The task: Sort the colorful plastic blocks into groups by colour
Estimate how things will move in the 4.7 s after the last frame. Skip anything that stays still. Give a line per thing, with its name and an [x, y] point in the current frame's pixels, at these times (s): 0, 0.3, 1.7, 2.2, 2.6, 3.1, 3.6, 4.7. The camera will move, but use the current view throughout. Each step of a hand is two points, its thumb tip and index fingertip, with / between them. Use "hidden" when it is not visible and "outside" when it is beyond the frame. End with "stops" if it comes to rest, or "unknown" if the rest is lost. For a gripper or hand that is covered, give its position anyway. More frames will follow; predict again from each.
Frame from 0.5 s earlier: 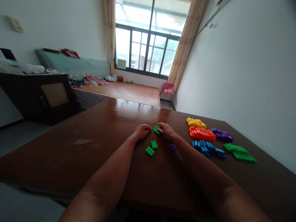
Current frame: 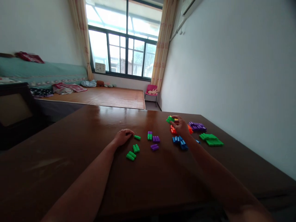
green double block: [170, 120] [229, 138] hidden [221, 145] [221, 145] [221, 145] hidden hidden
green double block: [136, 148] [136, 148] [136, 148] [136, 148] [136, 148] [134, 148] [204, 128] hidden
right hand: [170, 121]/[171, 118] [228, 139]/[232, 137] [221, 134]/[220, 129] [140, 144]/[140, 145] [135, 141]/[135, 140] [137, 151]/[134, 146] [203, 131]/[204, 128] [159, 136]/[152, 134]

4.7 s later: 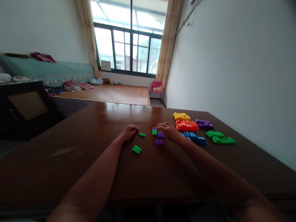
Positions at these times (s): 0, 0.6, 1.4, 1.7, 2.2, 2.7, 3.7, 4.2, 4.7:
green double block: [136, 149] [136, 149] [136, 149] [136, 149] [136, 149] [136, 149] [136, 149] [145, 140] [143, 139]
green double block: [154, 133] [144, 123] [216, 126] [227, 139] hidden hidden hidden hidden hidden
purple double block: [154, 129] [143, 126] [136, 125] [136, 124] [139, 127] [147, 130] stops
left hand: [135, 131]/[139, 131] [141, 129]/[141, 125] [138, 128]/[137, 124] [139, 128]/[137, 124] [139, 129]/[139, 125] [137, 130]/[139, 128] stops
right hand: [163, 132]/[157, 129] [142, 127]/[143, 124] [212, 129]/[218, 128] [222, 139]/[225, 139] [230, 138]/[229, 135] [159, 134]/[156, 131] [141, 145]/[132, 147] [150, 140]/[142, 136] [147, 142]/[141, 135]

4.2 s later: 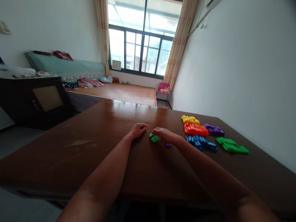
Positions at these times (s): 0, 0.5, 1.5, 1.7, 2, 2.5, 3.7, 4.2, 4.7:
green double block: [154, 139] [152, 138] [243, 143] [242, 147] [240, 146] [237, 146] hidden hidden hidden
green single block: [151, 136] [152, 135] [242, 140] hidden hidden hidden hidden hidden hidden
purple double block: [156, 130] [156, 130] [156, 130] [156, 130] [156, 130] [156, 130] [166, 126] [234, 134] [215, 124]
right hand: [159, 140]/[152, 135] [156, 142]/[151, 134] [237, 142]/[242, 140] [239, 147]/[245, 146] [237, 145]/[242, 145] [242, 150]/[242, 146] [168, 130]/[164, 123] [231, 135]/[235, 131] [216, 127]/[214, 123]

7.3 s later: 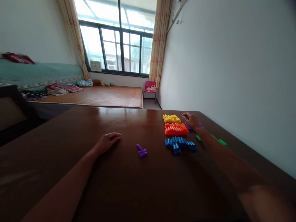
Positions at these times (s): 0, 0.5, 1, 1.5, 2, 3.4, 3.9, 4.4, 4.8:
purple double block: [143, 153] [144, 152] [167, 132] [195, 124] hidden hidden hidden hidden hidden
purple single block: [139, 147] [139, 147] [139, 147] [139, 147] [139, 147] [202, 123] hidden hidden hidden
left hand: [120, 138]/[121, 137] [119, 140]/[121, 137] [120, 139]/[121, 137] [120, 138]/[121, 137] [120, 138]/[121, 137] [120, 138]/[120, 135] [120, 136]/[120, 135] [145, 128]/[143, 129] [165, 144]/[162, 131]
right hand: [182, 118]/[182, 118] [139, 156]/[142, 149] [169, 138]/[165, 131] [195, 127]/[193, 123] [169, 128]/[167, 127] [203, 122]/[203, 123] [216, 127]/[209, 126] [229, 133]/[223, 133] [213, 132]/[211, 131]

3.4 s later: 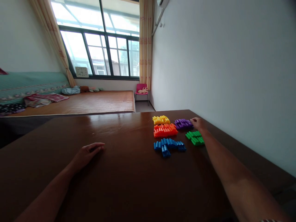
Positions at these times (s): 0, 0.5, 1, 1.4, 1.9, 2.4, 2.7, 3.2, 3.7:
group of blue blocks: [169, 146] [169, 146] [169, 146] [169, 146] [168, 146] [155, 153] [137, 153] [92, 151] [70, 164]
group of green blocks: [196, 138] [196, 138] [196, 138] [196, 138] [184, 141] [166, 147] [146, 149] [99, 150] [78, 155]
left hand: [102, 148]/[104, 145] [103, 147]/[104, 145] [130, 134]/[130, 135] [153, 149]/[150, 135] [163, 164]/[161, 139] [158, 168]/[156, 143] [139, 168]/[139, 146] [94, 166]/[96, 146] [72, 144]/[77, 141]
right hand: [191, 120]/[192, 121] [201, 125]/[196, 124] [216, 129]/[211, 129] [201, 129]/[200, 129] [186, 136]/[185, 134] [169, 142]/[170, 138] [151, 144]/[152, 140] [107, 143]/[112, 140] [87, 140]/[92, 135]

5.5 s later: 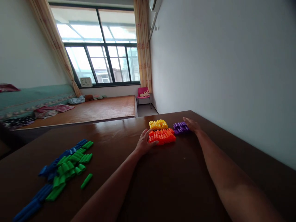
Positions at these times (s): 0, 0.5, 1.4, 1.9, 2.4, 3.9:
group of blue blocks: [51, 173] [51, 173] [51, 173] [27, 183] [21, 182] [21, 182]
group of green blocks: [70, 168] [70, 168] [70, 168] [41, 182] [40, 189] [40, 189]
group of orange blocks: [162, 136] [162, 136] [124, 154] [90, 168] [66, 173] [58, 168]
group of purple blocks: hidden [175, 130] [129, 146] [97, 151] [79, 161] [78, 157]
group of yellow blocks: [158, 125] [158, 125] [158, 125] [158, 125] [158, 125] [152, 127]
left hand: [157, 142]/[152, 130] [160, 146]/[154, 131] [119, 162]/[116, 147] [76, 167]/[79, 157] [47, 168]/[58, 155] [146, 132]/[144, 123]

